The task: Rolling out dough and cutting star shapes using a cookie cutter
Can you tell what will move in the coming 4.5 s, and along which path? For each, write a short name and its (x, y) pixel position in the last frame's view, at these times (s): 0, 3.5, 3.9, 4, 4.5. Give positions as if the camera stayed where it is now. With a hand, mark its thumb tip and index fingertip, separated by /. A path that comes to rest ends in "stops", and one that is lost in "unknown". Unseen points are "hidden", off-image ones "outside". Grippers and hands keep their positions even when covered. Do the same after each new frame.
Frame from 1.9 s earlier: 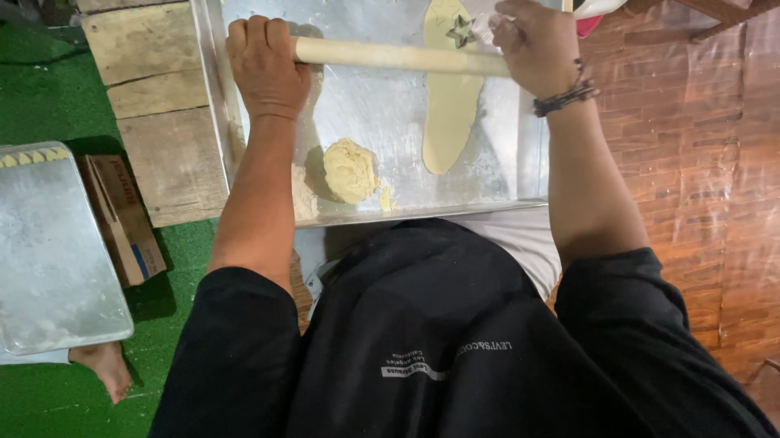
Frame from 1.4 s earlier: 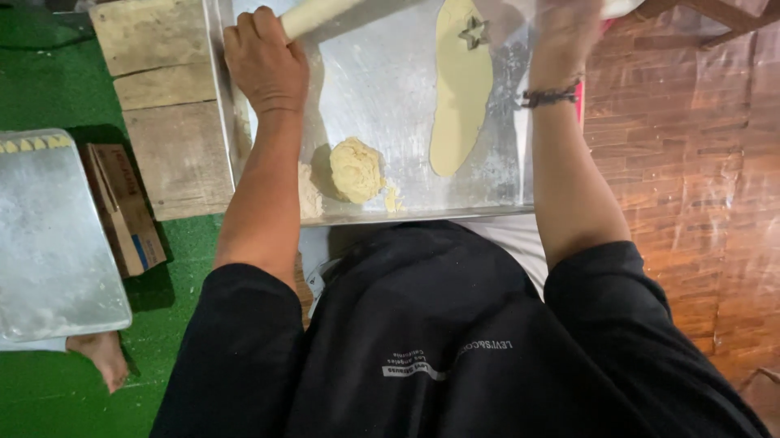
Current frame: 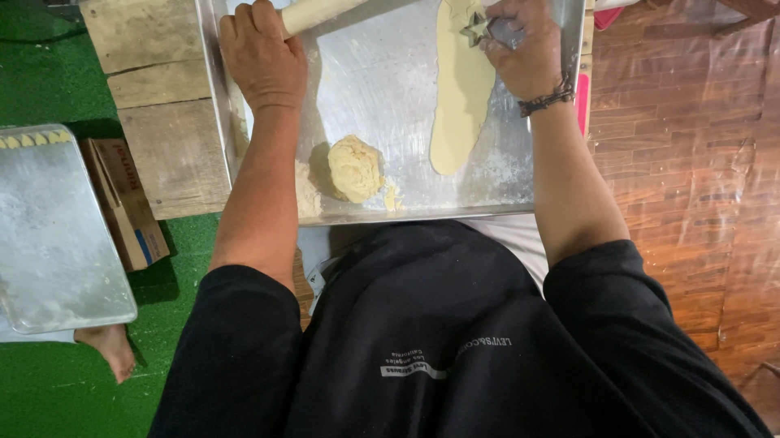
wooden rolling pin: (329, 6) (395, 32) (394, 28) (396, 32) (396, 97)
left hand: (273, 42)/(268, 15) (308, 48)/(294, 26) (309, 48)/(294, 27) (306, 47)/(292, 25) (318, 32)/(297, 33)
right hand: (485, 44)/(492, 13) outside outside (501, 3)/outside (508, 44)/outside

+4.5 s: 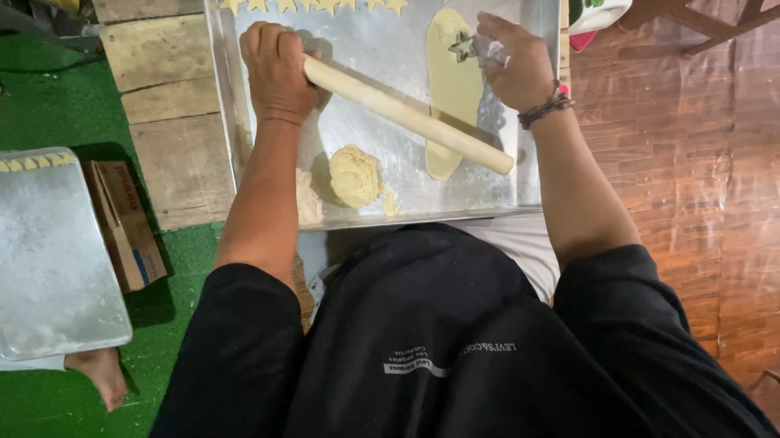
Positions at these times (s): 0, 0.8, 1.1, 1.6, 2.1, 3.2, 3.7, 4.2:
metal star cookie cutter: (462, 47) (464, 38) (441, 67) (441, 70) (444, 52) stops
right hand: (490, 58)/(483, 15) (475, 53)/(491, 11) (445, 78)/(471, 33) (443, 86)/(463, 61) (447, 72)/(481, 29) (446, 71)/(482, 28) (442, 69)/(477, 36) (444, 71)/(476, 38)

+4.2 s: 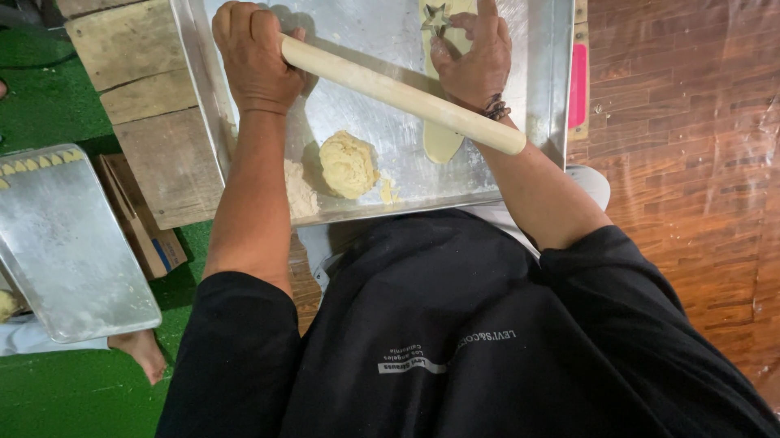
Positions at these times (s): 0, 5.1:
wooden rolling pin: (383, 88) (348, 26)
left hand: (300, 29)/(274, 31) (351, 25)/(324, 25)
right hand: (437, 41)/(470, 1) outside

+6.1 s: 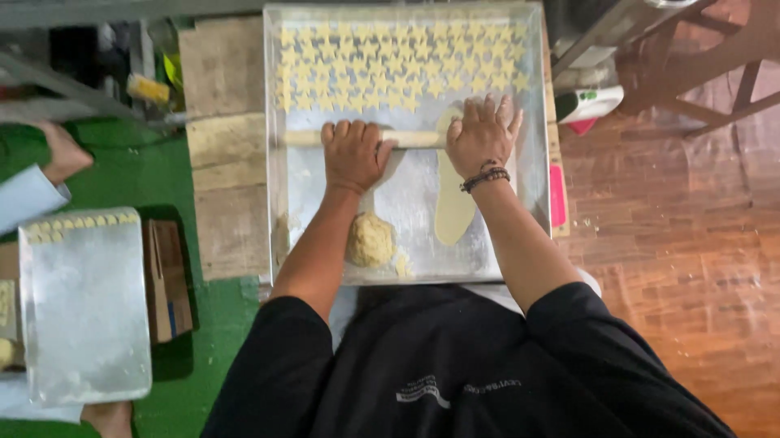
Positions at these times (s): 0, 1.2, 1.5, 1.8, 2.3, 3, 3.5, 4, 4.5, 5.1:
wooden rolling pin: (390, 139) (386, 139) (391, 145) (390, 157) (395, 170) (399, 172) (396, 173) (395, 175) (397, 173) (413, 163)
metal star cookie cutter: hidden hidden hidden (446, 141) (444, 142) (488, 136) (470, 161) (465, 158) (463, 154) (466, 146)
left hand: (393, 145)/(370, 138) (393, 149)/(365, 142) (389, 146)/(365, 144) (379, 142)/(361, 149) (379, 148)/(362, 152) (377, 145)/(363, 151) (377, 147)/(363, 153) (377, 147)/(363, 155) (377, 147)/(364, 156) (378, 133)/(364, 147)
right hand: (454, 118)/(468, 102) (448, 117)/(461, 102) (450, 140)/(463, 121) (467, 140)/(477, 117) (449, 156)/(450, 127) (490, 150)/(504, 125) (473, 179)/(486, 139) (473, 175)/(489, 137) (474, 174)/(492, 136) (504, 146)/(495, 152)

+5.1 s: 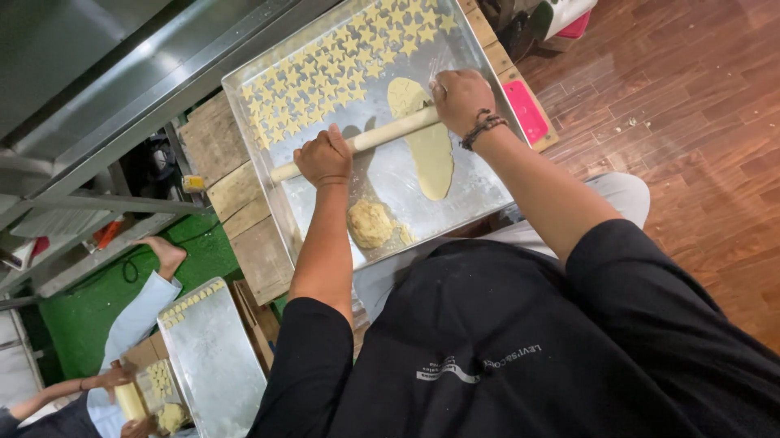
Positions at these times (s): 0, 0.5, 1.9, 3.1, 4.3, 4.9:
wooden rolling pin: (370, 139) (366, 137) (358, 143) (366, 164) (356, 138) (356, 141)
left hand: (331, 128)/(334, 146) (348, 119)/(344, 141) (362, 127)/(356, 140) (393, 168)/(373, 158) (384, 126)/(366, 116) (380, 127)/(368, 106)
right hand: (436, 83)/(436, 93) (423, 78)/(427, 70) (428, 88)/(431, 72) (437, 113)/(433, 108) (407, 67)/(410, 54) (407, 69)/(411, 56)

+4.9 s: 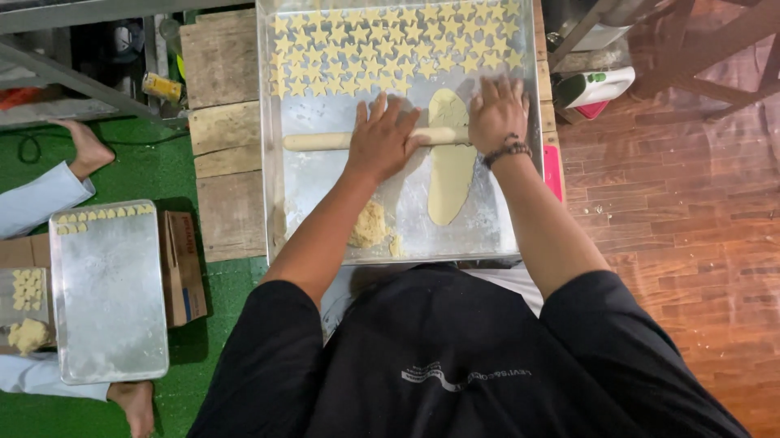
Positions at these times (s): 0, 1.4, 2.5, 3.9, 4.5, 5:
wooden rolling pin: (392, 139) (368, 150) (367, 149) (374, 141) stops
metal star cookie cutter: hidden (465, 135) (447, 141) stops
left hand: (426, 137)/(418, 109) (373, 147)/(374, 142) (367, 152)/(372, 142) (372, 141)/(378, 141) (411, 148)/(396, 128) (413, 132)/(402, 119)
right hand: (477, 94)/(482, 81) (469, 145)/(471, 119) (452, 157)/(467, 115) (485, 126)/(478, 120) (462, 113)/(468, 92) (461, 118)/(468, 98)

